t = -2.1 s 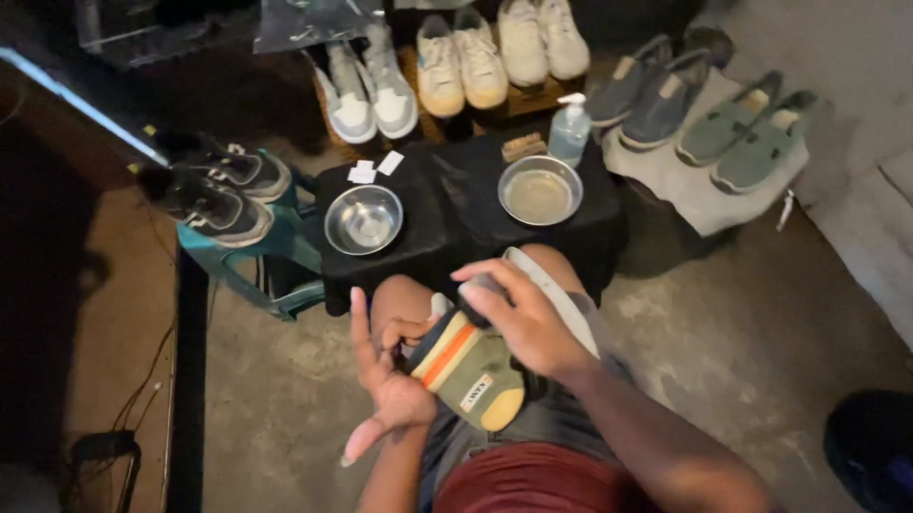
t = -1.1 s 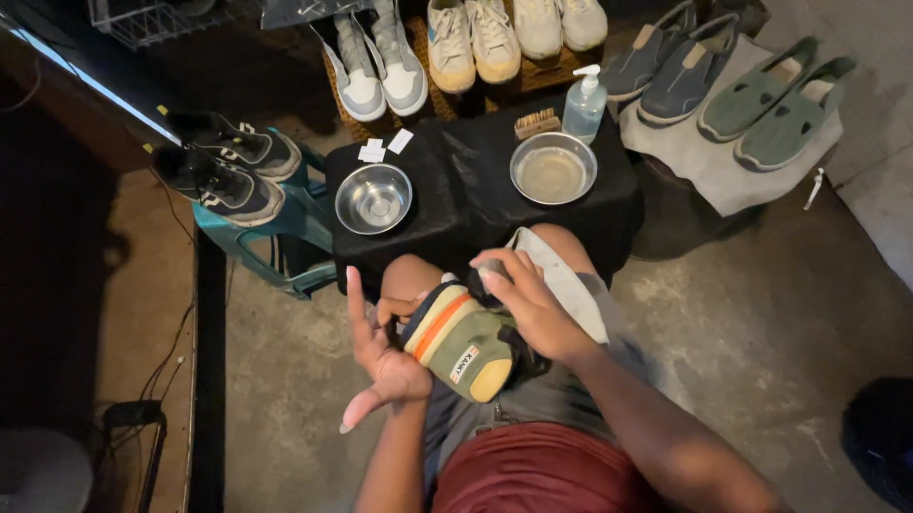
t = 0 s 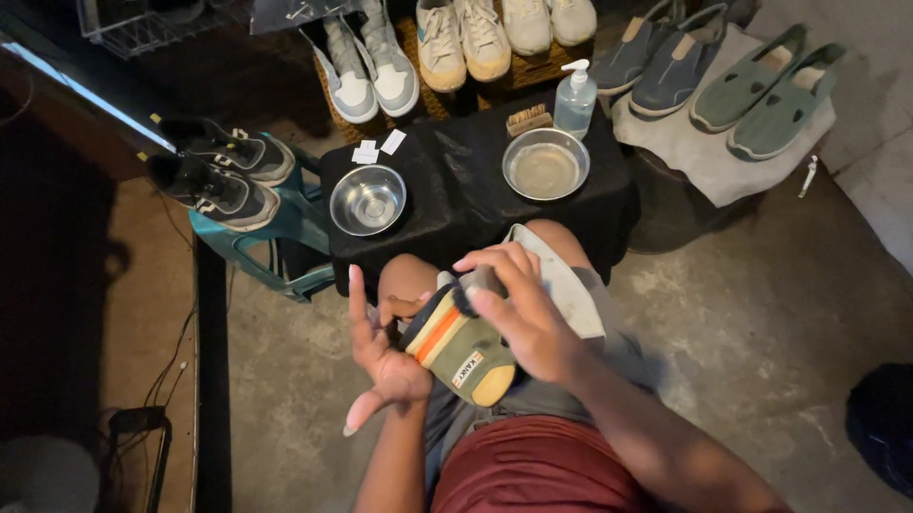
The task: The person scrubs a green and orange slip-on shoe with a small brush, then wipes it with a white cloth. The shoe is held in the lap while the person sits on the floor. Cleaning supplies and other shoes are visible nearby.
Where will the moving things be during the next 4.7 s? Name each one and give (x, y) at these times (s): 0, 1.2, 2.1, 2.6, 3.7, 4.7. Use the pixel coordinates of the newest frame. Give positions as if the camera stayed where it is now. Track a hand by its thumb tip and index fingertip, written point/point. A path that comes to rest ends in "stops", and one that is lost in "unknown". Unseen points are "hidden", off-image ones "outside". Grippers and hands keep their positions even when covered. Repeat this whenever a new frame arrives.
green sneaker with orange stripe: (464, 346) (461, 347) (441, 341) (444, 339) (428, 352) (432, 343)
small dark brown brush: (475, 289) (484, 296) (474, 291) (492, 287) (487, 283) (456, 285)
left hand: (356, 435)/(349, 269) (345, 435)/(344, 268) (319, 409)/(315, 273) (323, 403)/(318, 275) (284, 363)/(304, 274) (300, 398)/(338, 271)
right hand: (474, 292)/(455, 266) (474, 301)/(462, 277) (459, 303)/(457, 280) (481, 295)/(478, 275) (472, 294)/(473, 263) (450, 284)/(438, 269)

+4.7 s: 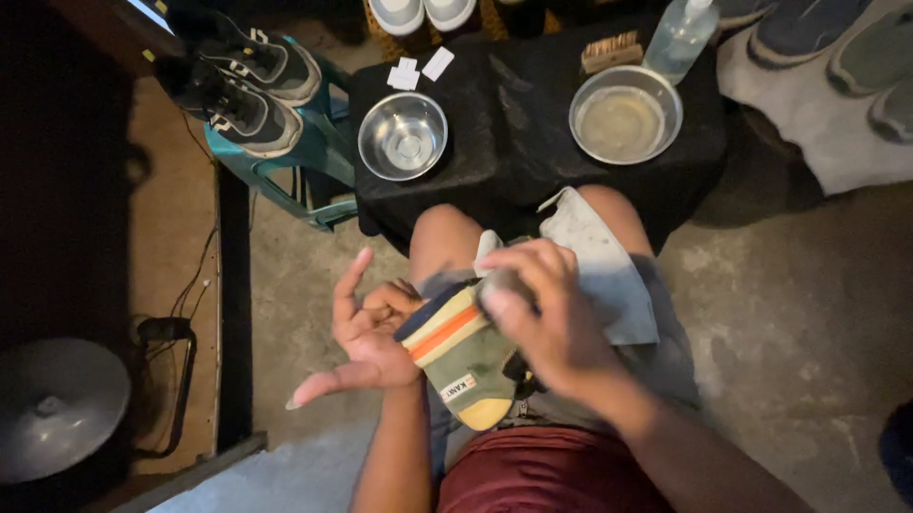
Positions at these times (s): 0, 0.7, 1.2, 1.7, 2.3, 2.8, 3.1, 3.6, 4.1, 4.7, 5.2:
green sneaker with orange stripe: (464, 353) (512, 388) (512, 380) (530, 365) (535, 381) (508, 385) (546, 362) (508, 420) (531, 390) (538, 373) (528, 374)
small dark brown brush: (502, 292) (535, 308) (533, 296) (547, 281) (521, 319) (502, 347) (572, 276) (497, 355) (525, 339) (576, 264) (550, 315)
left hand: (308, 404)/(360, 254) (341, 429)/(411, 302) (335, 417)/(401, 291) (364, 398)/(432, 248) (416, 364)/(463, 217) (410, 370)/(463, 225) (418, 404)/(476, 249) (408, 402)/(442, 219) (401, 395)/(426, 216) stops
right hand: (496, 294)/(481, 267) (526, 295)/(508, 275) (517, 285)/(503, 271) (536, 269)/(519, 250) (489, 330)/(488, 293) (462, 361)/(456, 321) (537, 280)/(532, 248) (455, 368)/(440, 303) (484, 353)/(466, 288) (544, 261)/(530, 220) (513, 315)/(503, 263)

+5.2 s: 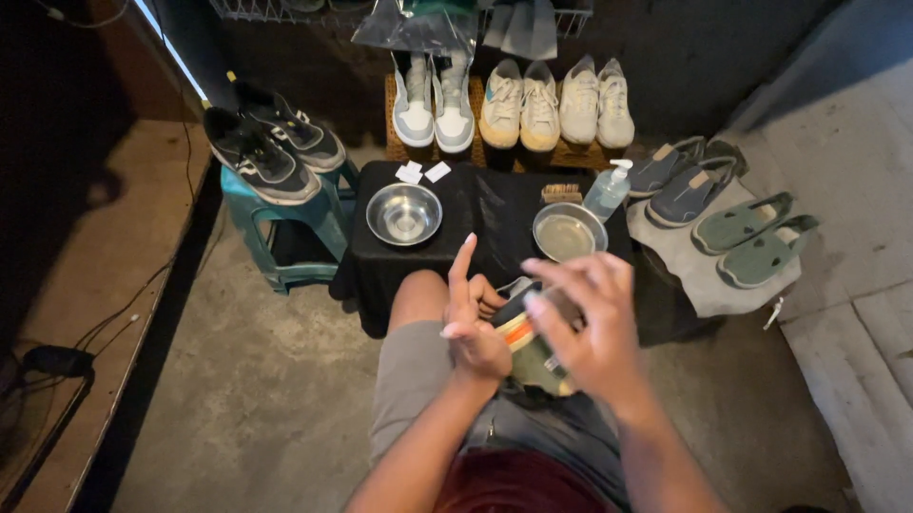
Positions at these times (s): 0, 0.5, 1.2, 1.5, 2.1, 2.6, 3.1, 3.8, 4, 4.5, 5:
green sneaker with orange stripe: (534, 351) (525, 357) (534, 345) (532, 344) (514, 378) (534, 354) (522, 347) (519, 350) (514, 342) (530, 354) (521, 354)
small dark brown brush: (556, 304) (541, 319) (561, 285) (555, 286) (520, 320) (544, 290) (537, 286) (574, 273) (552, 287) (580, 294) (586, 292)
left hand: (444, 348)/(466, 241) (443, 341)/(467, 247) (431, 334)/(462, 253) (424, 335)/(457, 255) (444, 348)/(470, 257) (436, 345)/(465, 263) (430, 329)/(469, 279) (422, 317)/(457, 260) (423, 305)/(442, 247) (456, 296)/(460, 247) (444, 292)/(455, 249)
right hand: (531, 302)/(529, 267) (513, 319)/(510, 288) (548, 282)/(534, 274) (546, 275)/(531, 273) (488, 329)/(492, 303) (529, 285)/(522, 274) (534, 283)/(517, 282) (523, 292)/(508, 280) (525, 283)/(507, 281) (543, 285)/(529, 275) (532, 290)/(517, 274)

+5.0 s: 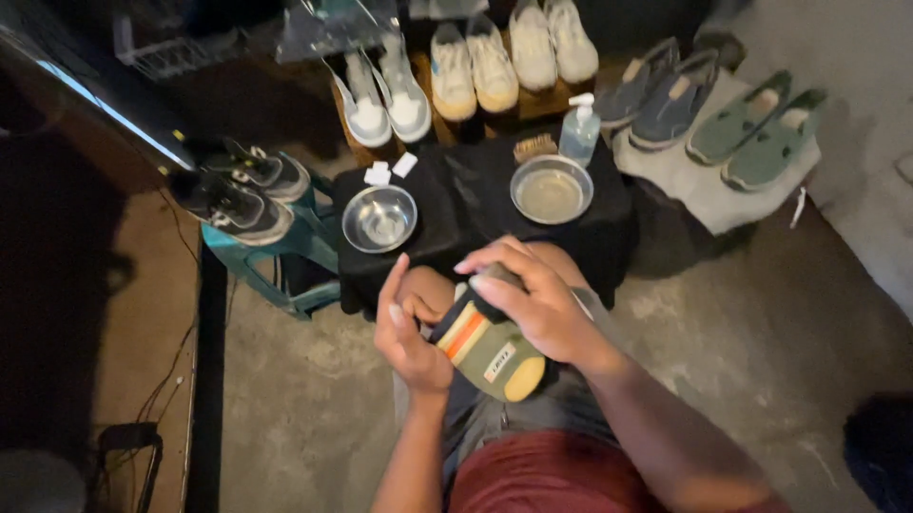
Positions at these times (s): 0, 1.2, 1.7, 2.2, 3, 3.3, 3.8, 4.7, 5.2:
green sneaker with orange stripe: (489, 346) (493, 347) (489, 341) (464, 292) (439, 270) (434, 267) (436, 270) (451, 289) (465, 303)
small dark brown brush: (494, 289) (502, 286) (491, 281) (476, 188) (431, 206) stops
white cloth: (582, 305) (582, 305) (582, 305) (582, 305) (582, 305) (582, 305) (582, 305) (545, 323) (558, 253)
left hand: (390, 308)/(398, 257) (417, 307)/(412, 262) (427, 301)/(407, 245) (387, 218)/(408, 187) (363, 211)/(378, 191) (352, 211)/(366, 190) (354, 211)/(366, 192) (341, 226)/(363, 203) (382, 232)/(392, 196)
right hand: (476, 282)/(461, 268) (490, 276)/(468, 241) (469, 291)/(467, 217) (466, 184)/(479, 153) (433, 236)/(408, 171) (434, 239)/(405, 176) (489, 277)/(468, 227) (496, 231)/(522, 184) (640, 111)/(591, 165)

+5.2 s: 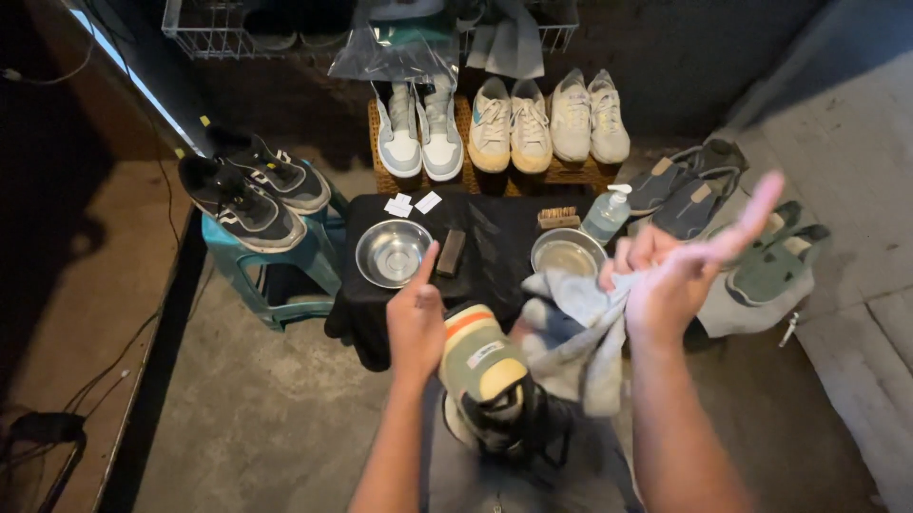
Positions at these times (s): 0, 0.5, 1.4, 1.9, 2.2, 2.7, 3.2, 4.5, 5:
green sneaker with orange stripe: (492, 379) (493, 420) (506, 427) (509, 424) (494, 414) (442, 397) (426, 397) (407, 404) (396, 408)
white cloth: (578, 335) (544, 395) (554, 390) (560, 396) (552, 401) (529, 413) (484, 385) (509, 410) (490, 402)
left hand: (426, 290)/(434, 249) (413, 317)/(435, 257) (439, 357)/(466, 289) (451, 361)/(470, 312) (427, 354)/(451, 321) (324, 343)/(390, 314) (318, 338)/(375, 312) (319, 346)/(356, 283) (290, 346)/(338, 288)
right hand: (725, 246)/(653, 275) (435, 326)/(424, 247) (495, 364)/(479, 348) (524, 363)/(509, 348) (523, 361)/(511, 350) (485, 371)/(482, 355) (454, 361)/(436, 348) (501, 385)/(462, 369) (475, 399)/(435, 386)

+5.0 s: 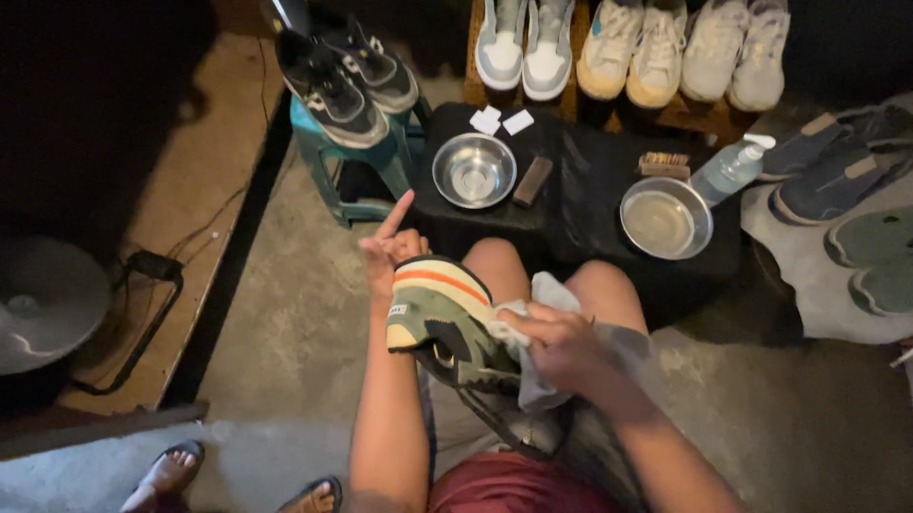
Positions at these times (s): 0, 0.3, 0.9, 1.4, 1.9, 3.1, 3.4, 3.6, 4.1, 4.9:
green sneaker with orange stripe: (449, 325) (461, 316) (460, 316) (560, 323) (586, 329) (656, 307) (654, 274) (654, 273) (640, 295) (589, 279)
white cloth: (539, 342) (553, 347) (534, 344) (611, 282) (626, 293) (658, 241) (691, 228) (698, 227) (649, 241) (642, 243)
left hand: (361, 242)/(413, 195) (376, 230)/(425, 188) (380, 238)/(426, 199) (534, 254)/(541, 210) (581, 217)/(557, 230) (568, 194)/(602, 224) (567, 189)/(597, 224) (562, 196)/(591, 224) (618, 187)/(599, 213) (515, 201)/(535, 225)
right hand: (530, 335)/(492, 314) (549, 306)/(522, 278) (535, 320)/(500, 292) (620, 283)/(599, 264) (653, 294)/(609, 275) (683, 266)/(647, 247) (709, 247)/(673, 213) (699, 234)/(680, 214) (678, 259)/(634, 240) (629, 234)/(622, 225)

